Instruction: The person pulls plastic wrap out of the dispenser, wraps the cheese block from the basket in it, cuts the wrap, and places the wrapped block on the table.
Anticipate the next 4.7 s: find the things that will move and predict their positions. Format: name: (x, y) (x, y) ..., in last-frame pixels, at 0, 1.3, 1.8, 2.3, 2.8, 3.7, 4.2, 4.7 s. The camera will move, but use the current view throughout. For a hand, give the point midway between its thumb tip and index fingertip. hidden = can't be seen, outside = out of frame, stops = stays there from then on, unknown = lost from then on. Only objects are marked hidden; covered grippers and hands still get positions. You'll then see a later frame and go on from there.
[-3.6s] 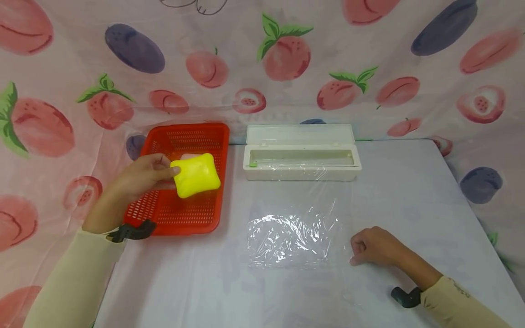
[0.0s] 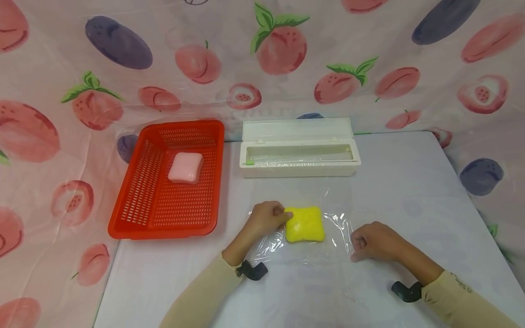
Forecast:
left hand: (290, 215) (268, 263) (259, 263) (258, 262) (257, 263) (255, 258) (253, 244) (252, 232)
right hand: (356, 255) (358, 257) (352, 261) (354, 260) (349, 260) (349, 247) (349, 237) (350, 230)

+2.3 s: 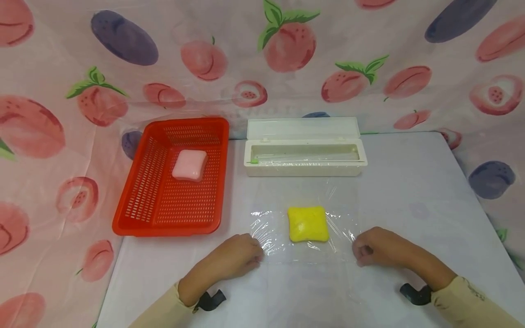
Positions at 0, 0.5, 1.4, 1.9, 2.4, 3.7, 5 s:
clear plastic wrap sheet: (306, 224) (306, 223) (305, 221) (305, 218) (305, 216) stops
left hand: (262, 261) (260, 263) (259, 257) (256, 243) (256, 231) (256, 226) (302, 233)
right hand: (358, 262) (353, 262) (354, 248) (354, 239) (355, 231) (350, 225) (318, 233)

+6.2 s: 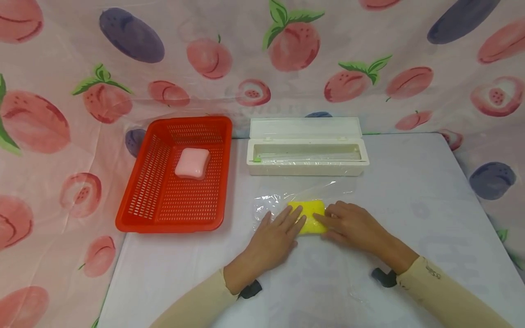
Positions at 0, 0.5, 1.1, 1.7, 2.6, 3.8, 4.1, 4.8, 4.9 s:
yellow cheese block: (308, 218) (309, 216) (310, 209) (310, 193) (306, 183) stops
clear plastic wrap sheet: (304, 211) (305, 211) (307, 204) (309, 192) (306, 184) (306, 183) (306, 183) (298, 185) (298, 185)
left hand: (302, 230) (302, 223) (301, 207) (300, 190) (293, 174) (301, 186) (298, 183) (264, 165) (260, 163)
right hand: (320, 227) (320, 225) (319, 208) (320, 190) (318, 175) (316, 189) (315, 187) (285, 159) (280, 157)

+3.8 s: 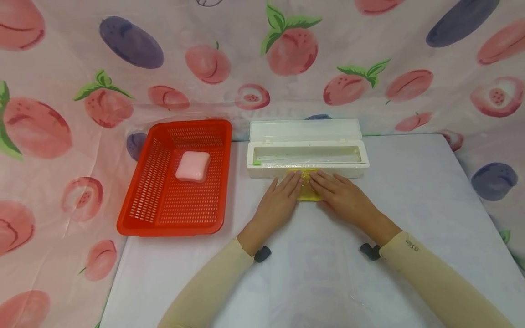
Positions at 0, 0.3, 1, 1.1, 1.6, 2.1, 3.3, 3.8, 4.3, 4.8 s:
left hand: (300, 189) (298, 186) (263, 168) (260, 166) (251, 162) stops
right hand: (316, 192) (314, 190) (285, 162) (280, 161) (261, 159) (258, 160) stops

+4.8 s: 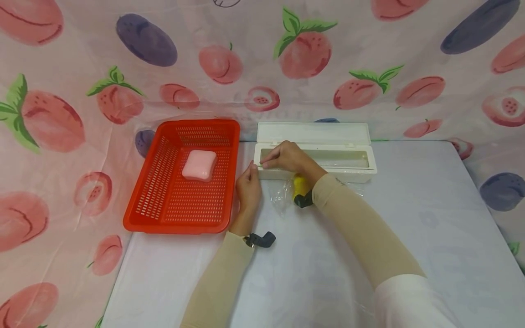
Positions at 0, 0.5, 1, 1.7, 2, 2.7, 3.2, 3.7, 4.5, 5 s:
green slide cutter: (262, 165) (264, 165) (268, 165) (269, 165) (269, 164) (272, 164) (273, 165) (275, 165) (281, 165) (293, 165)
right hand: (263, 165) (264, 165) (269, 165) (270, 164) (271, 164) (273, 164) (274, 165) (276, 165) (283, 165) (296, 166)

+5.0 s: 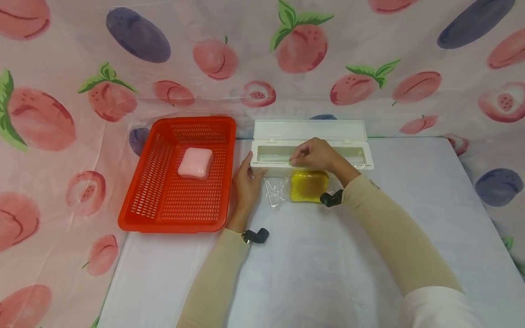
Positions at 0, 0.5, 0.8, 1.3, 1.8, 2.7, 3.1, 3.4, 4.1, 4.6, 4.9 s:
green slide cutter: (290, 162) (303, 162) (307, 162) (316, 163) (330, 163) (354, 164) (359, 165) (359, 166) (359, 164) (365, 166) (366, 165)
right hand: (293, 163) (305, 163) (309, 163) (318, 164) (333, 165) (356, 166) (362, 167) (362, 168) (359, 167) (366, 167) (367, 165)

